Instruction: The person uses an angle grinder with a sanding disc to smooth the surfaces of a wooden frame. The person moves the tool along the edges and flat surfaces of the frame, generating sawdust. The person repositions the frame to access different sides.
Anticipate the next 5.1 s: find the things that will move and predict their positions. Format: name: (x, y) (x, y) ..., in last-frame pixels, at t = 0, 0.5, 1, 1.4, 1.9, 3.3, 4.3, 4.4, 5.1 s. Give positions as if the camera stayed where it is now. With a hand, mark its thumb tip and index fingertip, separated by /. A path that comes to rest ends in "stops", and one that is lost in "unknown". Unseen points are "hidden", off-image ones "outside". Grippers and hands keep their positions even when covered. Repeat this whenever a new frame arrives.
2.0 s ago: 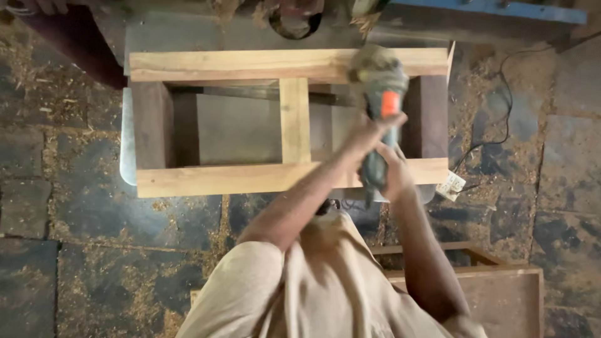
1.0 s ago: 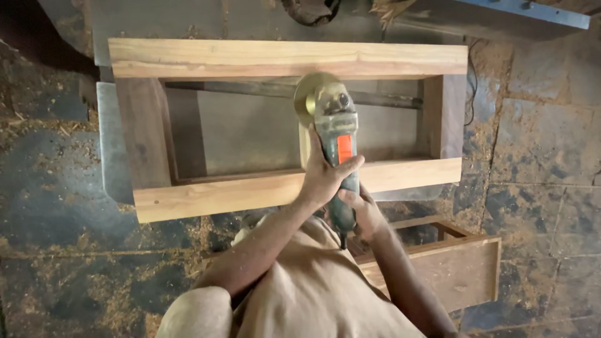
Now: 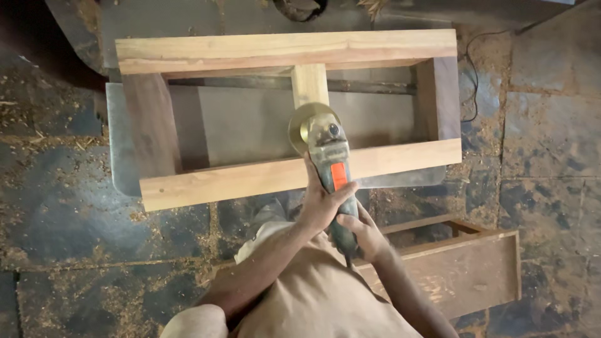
angle grinder with orange switch: (332, 171) (359, 201) (339, 106) (329, 133) (327, 149) (417, 203) (333, 125) (333, 130) (335, 166)
left hand: (353, 183)/(318, 149) (381, 220)/(341, 174) (363, 119)/(335, 95) (351, 145)/(329, 123) (349, 162)/(327, 139) (340, 187)/(319, 146) (354, 136)/(332, 114) (354, 141)/(332, 119) (357, 179)/(333, 154)
right hand: (342, 217)/(337, 197) (361, 252)/(355, 232) (347, 158)/(342, 145) (339, 184)/(332, 169) (338, 199)/(332, 180) (406, 247)/(402, 219) (337, 173)/(336, 147) (338, 178)/(336, 155) (341, 212)/(335, 186)

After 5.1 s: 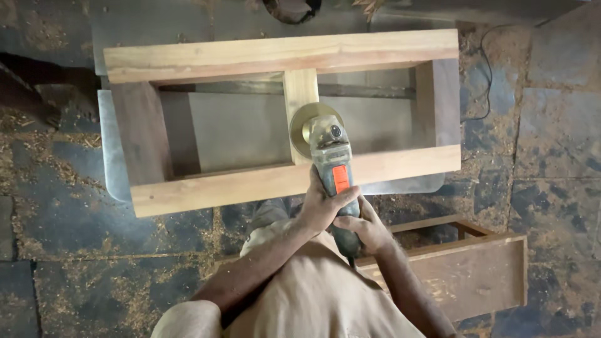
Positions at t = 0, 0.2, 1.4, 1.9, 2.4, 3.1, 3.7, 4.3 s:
angle grinder with orange switch: (334, 174) (339, 192) (337, 119) (349, 196) (408, 249) (455, 273) stops
wooden frame with centre crossbar: (303, 116) (303, 116) (303, 116) (303, 116) (303, 116) (307, 103) (297, 92) (299, 96)
left hand: (355, 188)/(332, 161) (362, 209)/(338, 179) (358, 135)/(336, 111) (370, 215)/(346, 179) (335, 232)/(324, 187) (279, 140)/(280, 97) (266, 131)/(257, 99) (276, 131)/(265, 101)
right hand: (339, 221)/(335, 193) (345, 240)/(341, 210) (342, 170)/(342, 144) (355, 247)/(352, 217) (404, 299)/(398, 265) (436, 311)/(434, 284) (437, 305)/(435, 278) (437, 305)/(436, 279)

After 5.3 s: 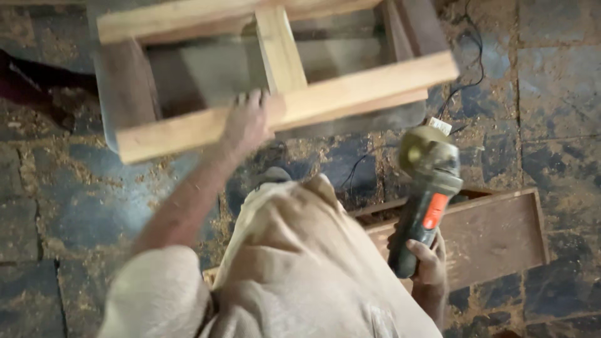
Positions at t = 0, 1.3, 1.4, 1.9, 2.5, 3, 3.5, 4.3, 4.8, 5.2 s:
angle grinder with orange switch: (427, 200) (313, 107) (313, 113) (315, 126) (319, 144) (327, 130) (324, 86) (327, 136) (338, 167) (337, 150)
wooden frame with centre crossbar: (282, 52) (274, 39) stops
left hand: (271, 131)/(265, 90) (328, 106)/(306, 92) (327, 113)/(305, 97) (329, 127)/(308, 113) (338, 147)/(317, 131) (347, 134)/(327, 117) (343, 91)/(322, 80) (345, 141)/(324, 121) (356, 174)/(336, 148) (357, 159)/(337, 136)
right hand: (411, 243)/(410, 217) (322, 156)/(323, 137) (322, 161)/(322, 141) (325, 173)/(325, 152) (331, 192)/(331, 171) (336, 175)/(337, 154) (334, 132)/(333, 116) (336, 182)/(337, 159) (348, 218)/(348, 189) (344, 198)/(346, 170)

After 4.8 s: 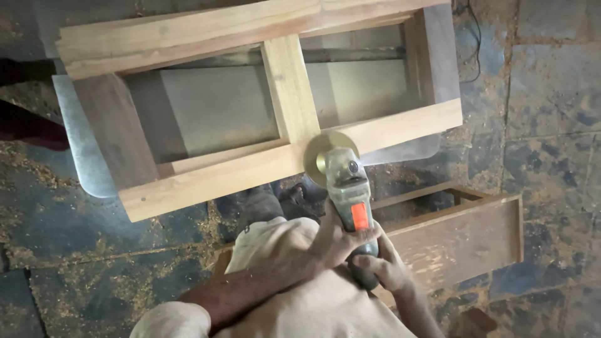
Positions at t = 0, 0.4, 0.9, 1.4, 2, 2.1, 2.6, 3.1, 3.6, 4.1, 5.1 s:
angle grinder with orange switch: (351, 207) (350, 190) (347, 120) (343, 168) (354, 195) (351, 178) (324, 135) (345, 207) (460, 248) (480, 257) (465, 254)
wooden frame with centre crossbar: (292, 88) (292, 88) (292, 88) (292, 88) (292, 88) (292, 88) (292, 88) (292, 88) (336, 89) (336, 167) (328, 91)
left hand: (376, 228)/(350, 190) (376, 211)/(352, 177) (372, 140)/(345, 114) (367, 186)/(340, 155) (377, 217)/(347, 181) (376, 200)/(348, 164) (352, 157)/(326, 126) (370, 233)/(343, 197) (308, 165)/(298, 114) (285, 211)/(291, 177) (343, 9)/outside
right hand: (361, 259)/(357, 221) (357, 241)/(356, 204) (354, 176)/(352, 148) (352, 219)/(350, 184) (357, 243)/(357, 213) (354, 225)/(355, 197) (332, 188)/(335, 158) (350, 258)/(350, 227) (435, 287)/(438, 261) (454, 289)/(452, 271) (439, 281)/(444, 264)

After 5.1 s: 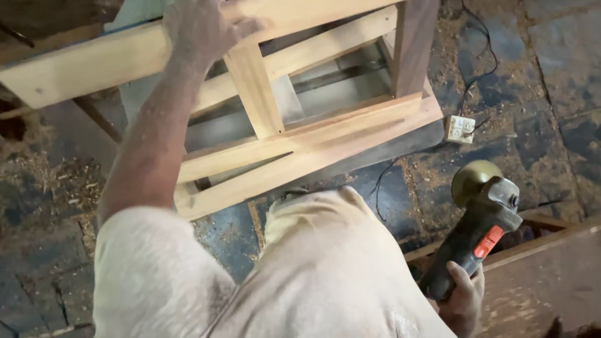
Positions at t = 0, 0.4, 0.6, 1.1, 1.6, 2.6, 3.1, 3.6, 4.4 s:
angle grinder with orange switch: (476, 232) (480, 222) (475, 210) (396, 168) (307, 116) (302, 125) (308, 142) (327, 173) (316, 101)
wooden frame with centre crossbar: (254, 91) (285, 102) (290, 117) (267, 73) stops
left hand: (263, 31)/outside (289, 43)/(254, 46) (284, 55)/(261, 60) (331, 180)/(330, 176) (325, 120)/(310, 117) (315, 126)/(299, 118) (324, 149)/(306, 137) (340, 182)/(325, 162) (331, 105)/(318, 100)
right hand: (451, 266)/(457, 248) (449, 254)/(454, 234) (447, 246)/(455, 223) (386, 213)/(390, 188) (310, 160)/(315, 136) (309, 169)/(319, 148) (312, 186)/(320, 163) (335, 223)/(341, 199) (324, 142)/(331, 127)

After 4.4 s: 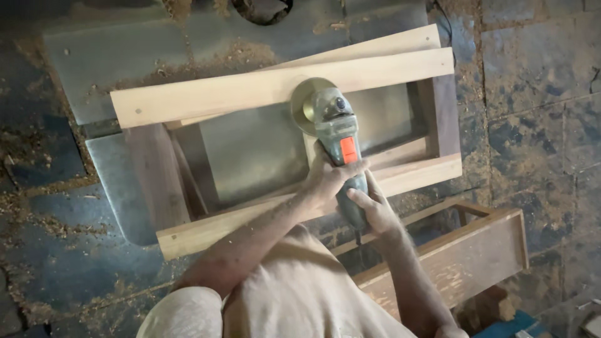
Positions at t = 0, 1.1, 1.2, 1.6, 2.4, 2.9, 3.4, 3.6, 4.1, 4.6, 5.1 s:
angle grinder with orange switch: (340, 146) (350, 207) (351, 214) (363, 235) (337, 141) (335, 170) (337, 189) (338, 199) (343, 222) (375, 233) (347, 164)
left hand: (364, 161)/(339, 142) (372, 226)/(346, 197) (373, 234)/(347, 204) (384, 261)/(359, 222) (362, 154)/(335, 131) (359, 186)/(327, 162) (361, 205)/(332, 177) (361, 218)/(332, 187) (366, 241)/(339, 209) (396, 261)/(367, 221) (372, 183)/(345, 160)
right hand: (350, 193)/(349, 169) (359, 252)/(357, 221) (359, 259)/(359, 228) (366, 280)/(364, 256) (343, 187)/(342, 165) (342, 216)/(343, 187) (344, 234)/(344, 205) (345, 244)/(345, 215) (350, 266)/(349, 240) (380, 279)/(374, 252) (360, 215)/(355, 188)

